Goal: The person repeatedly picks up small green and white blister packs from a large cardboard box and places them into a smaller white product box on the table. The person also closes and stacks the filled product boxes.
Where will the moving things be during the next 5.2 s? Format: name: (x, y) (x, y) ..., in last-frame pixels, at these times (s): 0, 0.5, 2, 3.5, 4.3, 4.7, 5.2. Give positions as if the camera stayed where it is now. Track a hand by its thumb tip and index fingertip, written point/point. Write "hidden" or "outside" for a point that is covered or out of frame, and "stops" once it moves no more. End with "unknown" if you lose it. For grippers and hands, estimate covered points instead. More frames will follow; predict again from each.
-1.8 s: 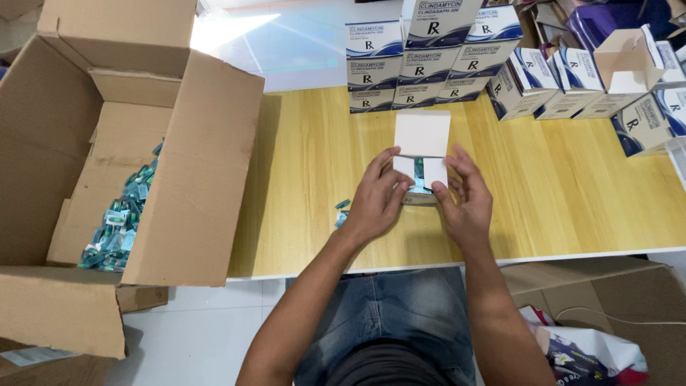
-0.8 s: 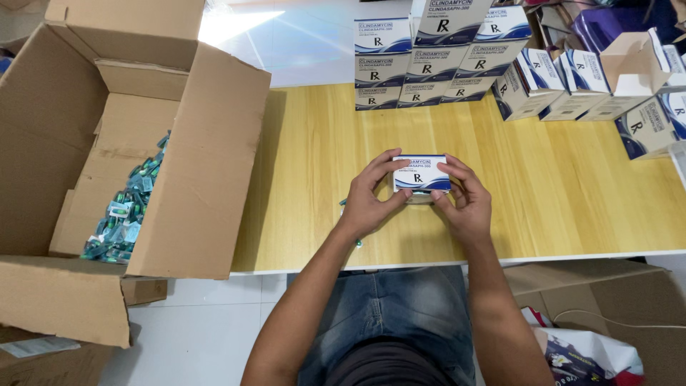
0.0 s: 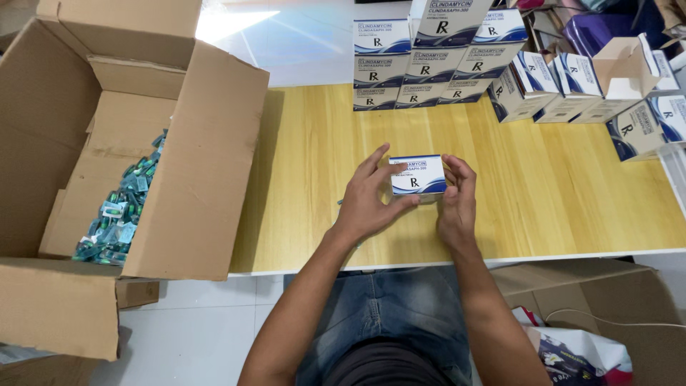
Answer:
white and blue Clindamycin box: (417, 178) (332, 115) (324, 101) stops
white and blue Clindamycin box: (447, 20) (447, 20) (403, 176) (382, 189) (396, 168) (380, 169) (369, 162)
left hand: (413, 200)/(403, 166) (329, 134)/(309, 96) (404, 217)/(394, 157) (404, 228)/(348, 179) (377, 150)/(369, 133) (370, 179)/(354, 143) (352, 194)/(341, 150)
right hand: (452, 189)/(452, 159) (459, 176)/(455, 160) (415, 205)/(428, 154) (417, 202)/(422, 193) (411, 157)/(412, 148) (392, 161)/(390, 148) (396, 177)/(381, 161)

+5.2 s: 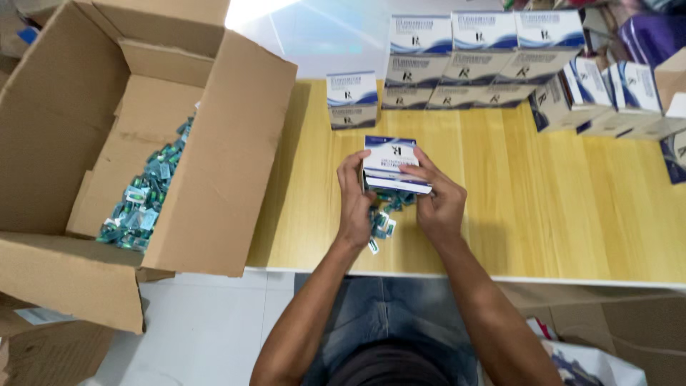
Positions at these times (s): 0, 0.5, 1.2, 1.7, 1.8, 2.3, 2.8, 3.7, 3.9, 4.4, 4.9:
white and blue Clindamycin box: (393, 166) (387, 161) (388, 155) (434, 171) (441, 173) (447, 170) (449, 171) (443, 173) (444, 171) (431, 173) (344, 68)
bunch of green and white blister packs: (385, 217) (383, 217) (384, 214) (395, 228) stops
left hand: (373, 199)/(365, 153) (369, 197)/(360, 150) (372, 187)/(359, 145) (403, 147)/(404, 160) (413, 140)/(409, 164) (424, 152)/(421, 142) (430, 175)/(419, 127) (422, 187)/(432, 161) (424, 195)/(430, 173) (416, 194)/(421, 143) (334, 91)/(324, 30)
right hand: (420, 185)/(406, 167) (413, 182)/(399, 166) (413, 180)/(400, 166) (458, 144)/(459, 146) (466, 151)/(466, 153) (475, 150)/(479, 145) (462, 176)/(493, 142) (459, 190)/(463, 171) (457, 192)/(462, 172) (453, 193)/(464, 164) (458, 190)/(467, 168)

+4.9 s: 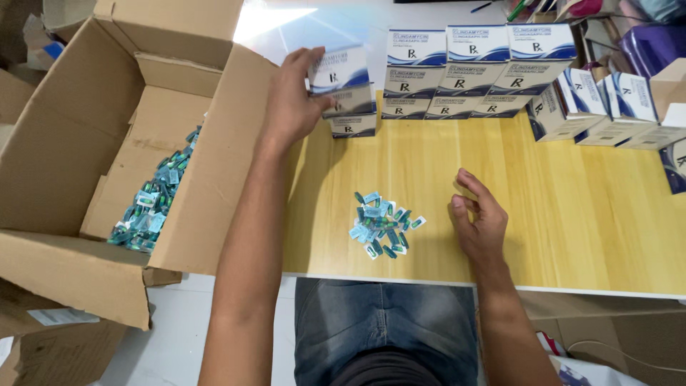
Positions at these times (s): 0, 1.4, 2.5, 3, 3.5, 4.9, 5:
white and blue Clindamycin box: (353, 121) (361, 104) (356, 110) stops
white and blue Clindamycin box: (342, 79) (358, 60) stops
white and blue Clindamycin box: (566, 105) (566, 105) (561, 102) (516, 150) (419, 186) (426, 175) (425, 175)
bunch of green and white blister packs: (382, 225) (382, 225) (397, 206) (384, 239) stops
left hand: (333, 102)/(323, 44) (359, 101)/(347, 74) (432, 233)/(420, 182) (443, 235)/(434, 190) (423, 212)/(395, 162) (434, 211)/(423, 156) (432, 208)/(424, 154)
right hand: (454, 198)/(463, 176) (446, 197)/(453, 175) (552, 121)/(567, 94) (512, 175)/(518, 147) (432, 202)/(430, 177) (435, 170)/(436, 143) (446, 166)/(442, 141)

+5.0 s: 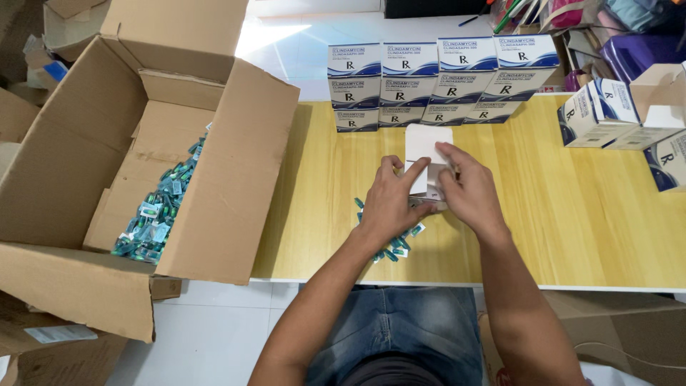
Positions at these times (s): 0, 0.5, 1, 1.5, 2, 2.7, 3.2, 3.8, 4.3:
bunch of green and white blister packs: (390, 238) (390, 238) (390, 238) (390, 238) (390, 238) (381, 225) (384, 227) stops
left hand: (434, 212)/(425, 159) (409, 169)/(399, 158) (398, 168)/(403, 157) (404, 165)/(402, 141) (381, 217)/(368, 192) (395, 263)/(379, 202) (383, 264)/(361, 208) (388, 241)/(381, 218) (385, 241)/(382, 221)
right hand: (447, 172)/(442, 148) (468, 171)/(456, 151) (459, 164)/(447, 160) (477, 164)/(475, 148) (407, 211)/(416, 179) (392, 237)/(392, 205) (392, 260)/(412, 210) (397, 236)/(398, 219) (399, 234)/(398, 219)

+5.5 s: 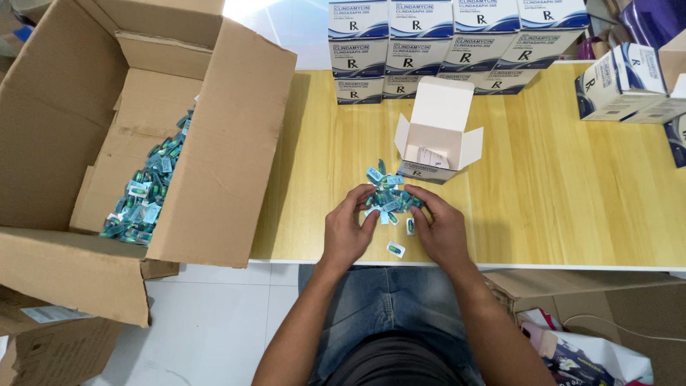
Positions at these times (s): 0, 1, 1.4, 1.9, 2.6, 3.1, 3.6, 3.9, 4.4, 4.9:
few green and white blister packs: hidden hidden hidden hidden hidden hidden hidden (408, 210) (421, 188) (430, 144)
left hand: (379, 210)/(370, 184) (405, 232)/(381, 181) (399, 238)/(375, 185) (398, 224)/(389, 191) (388, 216)/(390, 201) (391, 212)/(387, 195) (403, 238)/(380, 184) (402, 224)/(392, 192) (397, 211)/(393, 198) (396, 211)/(393, 199)
right hand: (412, 207)/(408, 186) (414, 205)/(407, 186) (414, 213)/(420, 187) (406, 218)/(407, 194) (417, 215)/(412, 199) (424, 211)/(420, 189) (403, 225)/(420, 187) (406, 220)/(401, 199) (426, 192)/(423, 180) (446, 145)/(437, 128)

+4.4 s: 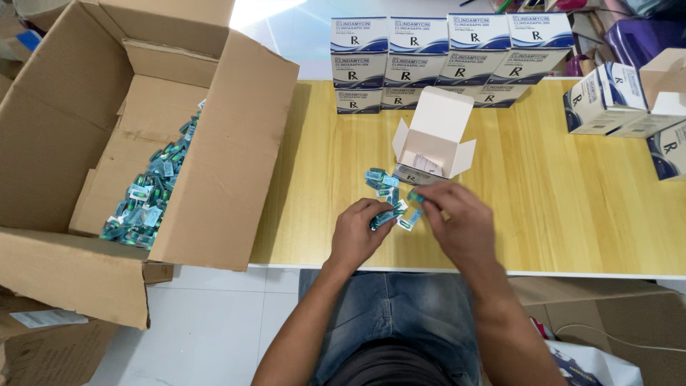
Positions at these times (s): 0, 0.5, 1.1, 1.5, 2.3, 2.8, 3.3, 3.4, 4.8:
few green and white blister packs: (418, 197) (427, 155) (416, 155) stops
left hand: (395, 220)/(390, 207) (394, 220)/(391, 208) (394, 220)/(391, 208) (399, 227)/(392, 204) (401, 207)/(391, 181) (408, 250)/(385, 187) (405, 243)/(394, 191) (405, 239)/(396, 196) (402, 239)/(392, 190)
right hand: (423, 201)/(420, 189) (442, 156)/(433, 139) (410, 221)/(410, 211) (418, 217)/(422, 201) (408, 224)/(417, 194) (400, 223)/(411, 191) (399, 228)/(399, 210) (397, 224)/(398, 209) (390, 222)/(389, 205)

